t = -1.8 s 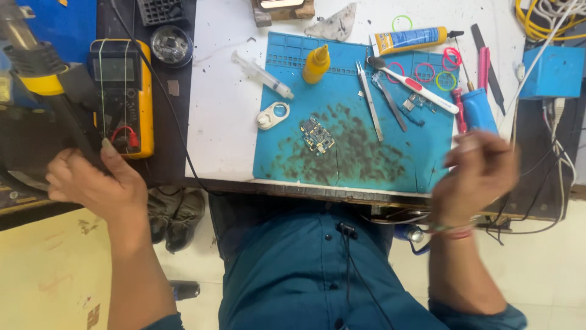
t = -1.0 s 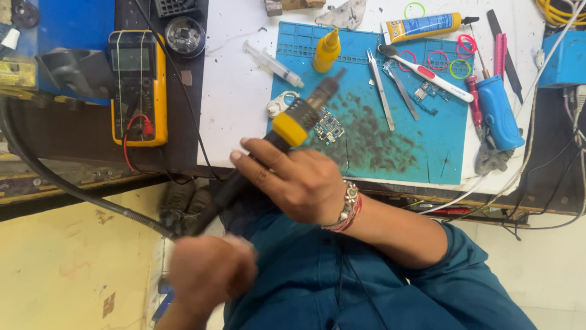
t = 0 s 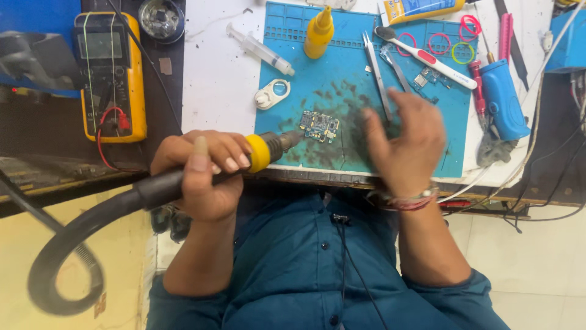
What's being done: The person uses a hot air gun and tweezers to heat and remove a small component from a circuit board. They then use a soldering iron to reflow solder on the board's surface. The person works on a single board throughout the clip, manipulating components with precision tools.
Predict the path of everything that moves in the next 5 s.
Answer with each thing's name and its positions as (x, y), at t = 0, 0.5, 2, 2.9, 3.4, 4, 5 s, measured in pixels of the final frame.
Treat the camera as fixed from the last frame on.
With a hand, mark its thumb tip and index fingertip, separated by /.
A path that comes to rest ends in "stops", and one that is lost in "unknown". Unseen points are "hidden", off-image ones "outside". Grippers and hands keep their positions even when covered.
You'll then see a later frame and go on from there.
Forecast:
black and yellow hot air gun: (224, 163) (267, 98) (285, 66) (282, 74) (277, 83) stops
straight silver tweezers: (377, 76) (374, 57) (376, 124) (373, 125) (371, 126) (370, 130) (374, 131)
left hand: (199, 153)/(205, 167) (268, 66)/(263, 84) (320, 35)/(305, 68) (308, 41)/(297, 66) (297, 51)/(288, 75) (295, 55)/(287, 79) (297, 54)/(291, 82)
right hand: (362, 115)/(383, 95) (381, 86)/(389, 86) (349, 127)/(351, 114) (346, 129)/(348, 117) (347, 130)/(349, 119) stops

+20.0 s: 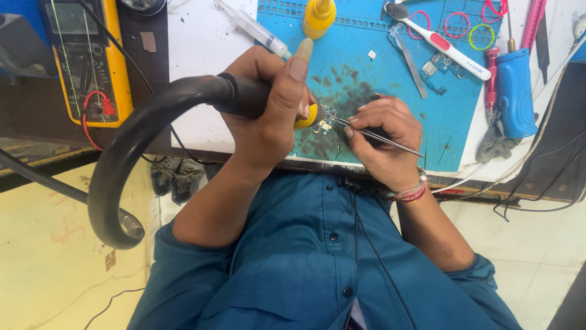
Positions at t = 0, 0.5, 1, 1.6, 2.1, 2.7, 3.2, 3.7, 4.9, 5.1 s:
black and yellow hot air gun: (275, 102) (270, 99) (272, 100) (274, 101) (271, 102) (276, 102) (289, 96) (296, 94) (303, 95) (296, 94)
left hand: (298, 67)/(291, 93) (296, 66)/(289, 93) (295, 65)/(289, 91) (297, 67)/(290, 90) (295, 67)/(289, 93) (299, 69)/(292, 96) (323, 65)/(307, 97) (339, 64)/(318, 95) (345, 65)/(325, 95) (341, 63)/(321, 97)

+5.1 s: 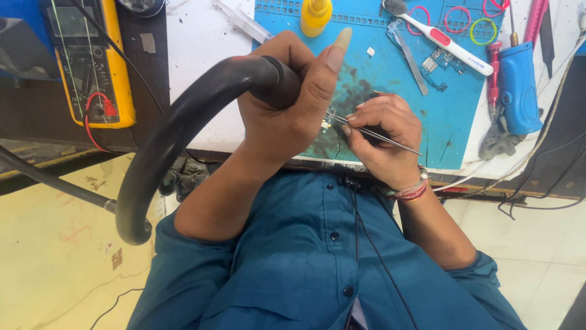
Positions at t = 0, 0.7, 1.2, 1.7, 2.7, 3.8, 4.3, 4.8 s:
black and yellow hot air gun: (294, 91) (289, 91) (288, 91) (286, 92) (285, 93) (275, 98) stops
left hand: (338, 59)/(320, 94) (331, 59)/(313, 93) (328, 60)/(311, 92) (325, 61)/(308, 93) (326, 60)/(307, 95) (303, 63)/(294, 91) unknown

